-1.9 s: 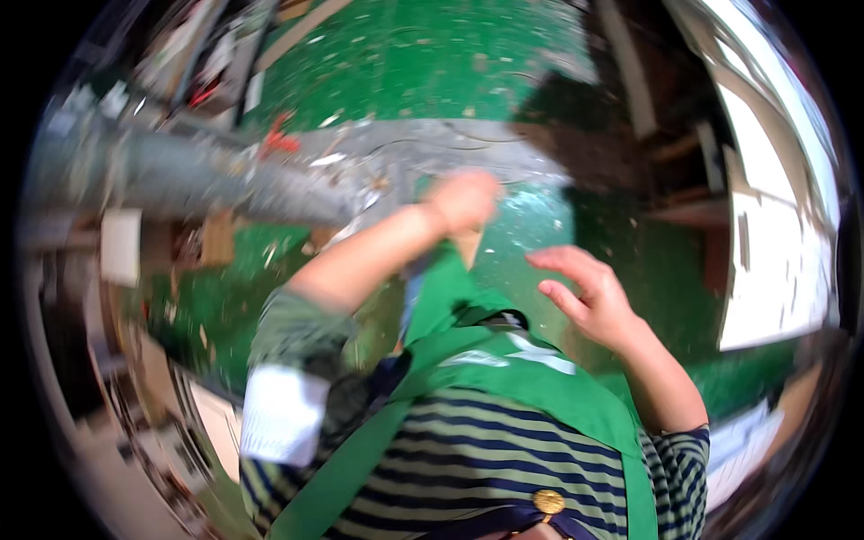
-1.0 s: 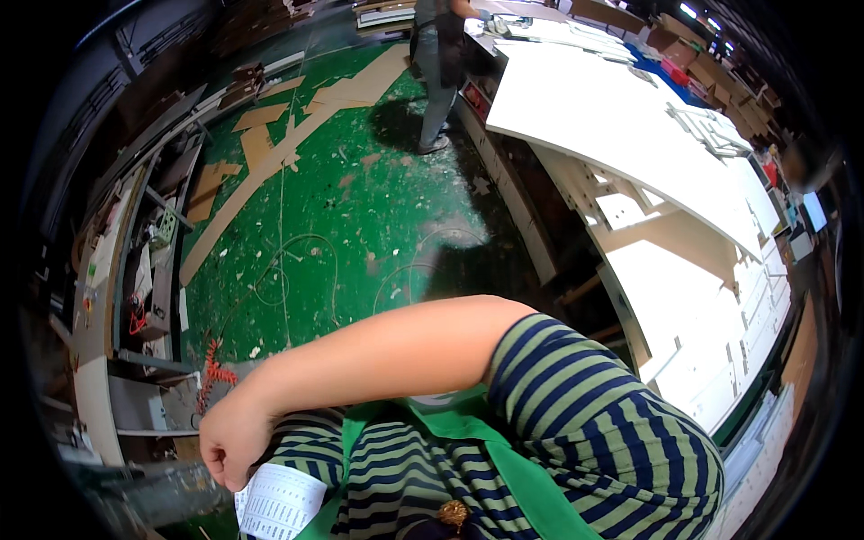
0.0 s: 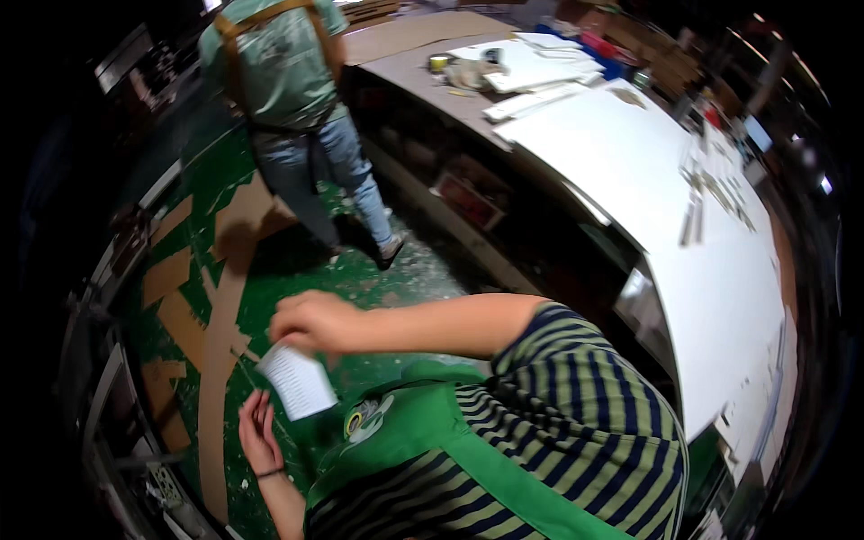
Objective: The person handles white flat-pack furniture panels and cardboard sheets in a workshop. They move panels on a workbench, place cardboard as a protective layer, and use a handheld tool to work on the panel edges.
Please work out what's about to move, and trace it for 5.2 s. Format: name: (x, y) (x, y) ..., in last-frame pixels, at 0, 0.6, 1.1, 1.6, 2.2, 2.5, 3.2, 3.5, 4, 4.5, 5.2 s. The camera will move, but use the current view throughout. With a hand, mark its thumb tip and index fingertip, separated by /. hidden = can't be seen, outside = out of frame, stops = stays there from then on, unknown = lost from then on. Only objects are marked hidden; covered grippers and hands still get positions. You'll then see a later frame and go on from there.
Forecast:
white paper label: (298, 381) (201, 227) (174, 162) (157, 147) (207, 63) (233, 44) (263, 43) hidden hidden hidden hidden
left hand: (240, 409)/(256, 394) (189, 228)/(187, 233) (166, 159)/(166, 161) (152, 138)/(149, 138) (210, 66)/(210, 62) (237, 51)/(236, 48) (265, 48)/(264, 42) (267, 47)/(272, 43) (290, 59)/(291, 60) (321, 48)/(317, 49) (411, 17)/(412, 19)
right hand: (288, 345)/(284, 338) (198, 196)/(187, 189) (218, 144)/(220, 142) (191, 112)/(191, 111) (284, 130)/(285, 133) (268, 107)/(272, 110) (273, 84)/(276, 87) (282, 68)/(286, 68) (298, 72)/(302, 75) (349, 29)/(353, 30) (439, 22)/(442, 23)

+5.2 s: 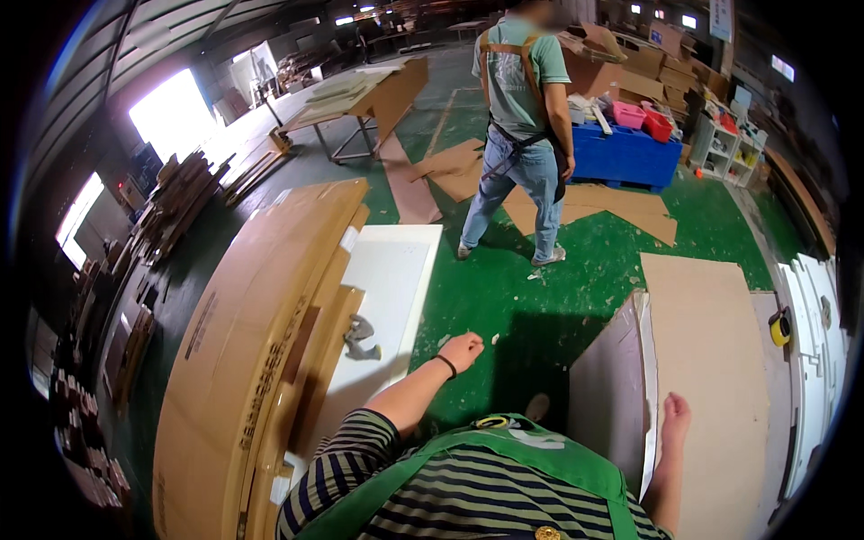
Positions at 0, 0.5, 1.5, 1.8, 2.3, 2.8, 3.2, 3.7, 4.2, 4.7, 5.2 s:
stack of narrow white drilled panels: (814, 344) (814, 344) (814, 344) (814, 344) (814, 344) (794, 363) (787, 362) (792, 364) (799, 374) (794, 368) (791, 371)
left hand: (478, 348)/(476, 346) (461, 290)/(459, 295) (577, 206)/(574, 206) (655, 165)/(651, 166) (780, 190)/(791, 189) (810, 235)/(821, 248) (812, 242)/(821, 251) stops
right hand: (669, 401)/(671, 394) (680, 288)/(688, 293) (641, 268)/(642, 271) (701, 197)/(703, 201) (770, 229)/(771, 245) (786, 235)/(783, 256) (783, 239)/(783, 253) stops

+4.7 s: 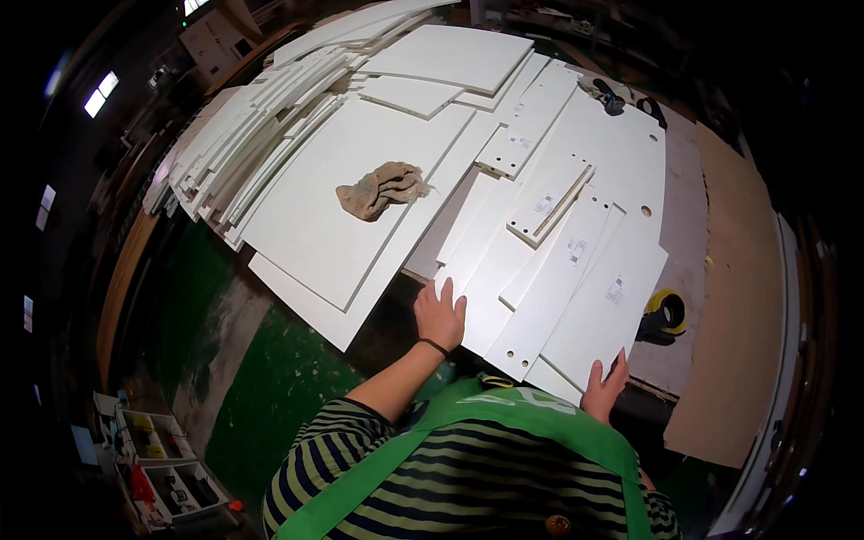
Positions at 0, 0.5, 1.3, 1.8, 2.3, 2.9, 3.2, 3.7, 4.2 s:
stack of narrow white drilled panels: (560, 250) (570, 251) (573, 253) (576, 249) (574, 252) (577, 259) (586, 261) (569, 265) (574, 280)
left hand: (463, 302)/(448, 280) (468, 311)/(455, 291) (480, 322)/(442, 302) (478, 336)/(438, 306) (472, 322)/(434, 292) (489, 334)/(450, 296) (500, 349)/(463, 307) (468, 365)/(429, 322) (458, 376)/(439, 360)
right hand: (598, 367)/(622, 351) (607, 370)/(629, 355) (630, 369)/(627, 370) (632, 389)/(626, 398) (620, 405)/(615, 413) (646, 400)/(636, 409) (659, 394)/(647, 399) (634, 405)/(628, 419) (633, 397)/(630, 407)

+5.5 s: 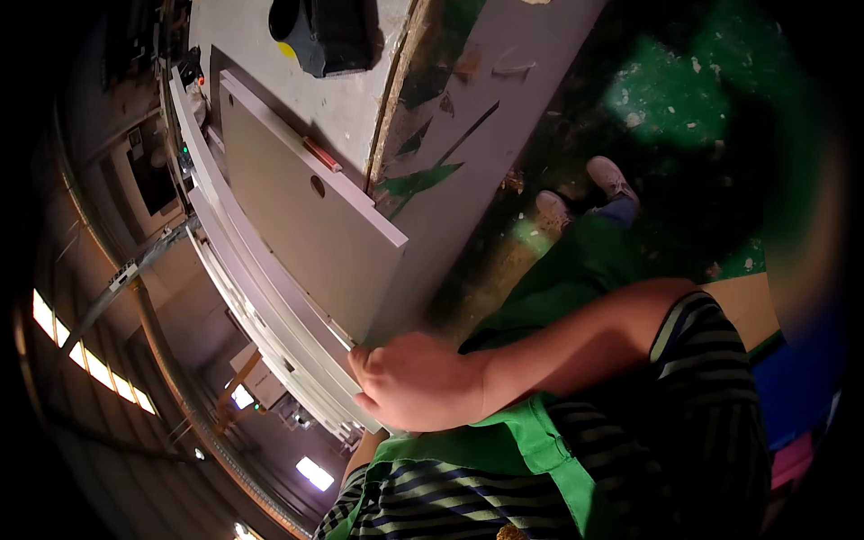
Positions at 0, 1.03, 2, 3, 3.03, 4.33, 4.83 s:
stack of narrow white drilled panels: (263, 263) (341, 228) (305, 219) stops
left hand: (364, 393)/(376, 388) (396, 343)/(411, 346) (427, 389)/(421, 391) (361, 362)/(359, 370) (362, 362)/(361, 370) (382, 364)/(390, 359) (385, 373)/(397, 364)
right hand: (369, 394)/(384, 376) (460, 223)/(466, 211) (396, 388)/(388, 377) (401, 371)/(393, 347) (401, 368)/(393, 344) (416, 346)/(423, 331) (414, 351)/(424, 338)

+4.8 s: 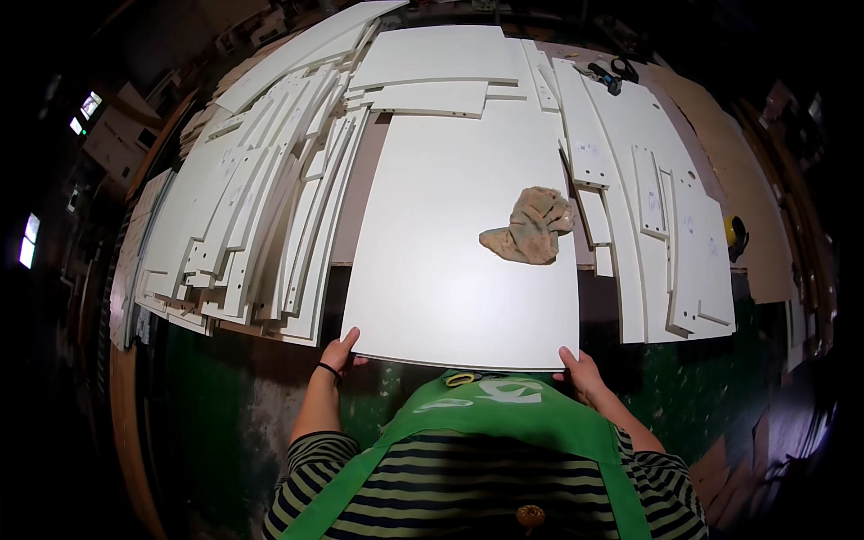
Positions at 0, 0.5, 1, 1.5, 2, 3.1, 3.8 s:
pair of large white panels: (466, 250) (436, 261) (429, 270) (467, 268) (597, 331) stops
left hand: (355, 330)/(361, 341) (347, 357)/(354, 361) (352, 350)/(354, 351) (357, 335)/(345, 323) (510, 319)/(502, 286) unknown
right hand: (561, 352)/(555, 354) (553, 373)/(549, 371) (552, 351)/(549, 349) (539, 356)/(539, 356) (558, 390)/(558, 391) (594, 467)/(593, 461) (594, 457)/(586, 462)

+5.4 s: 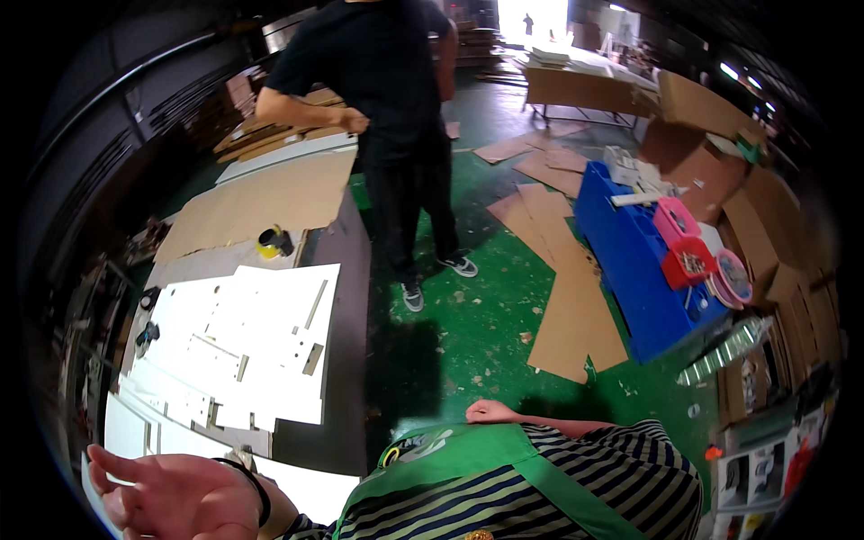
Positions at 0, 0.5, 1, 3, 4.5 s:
right hand: (467, 417)/(471, 422) (451, 421)/(451, 419) (464, 404)/(467, 407) (414, 271)/(416, 277) (435, 152)/(437, 153)

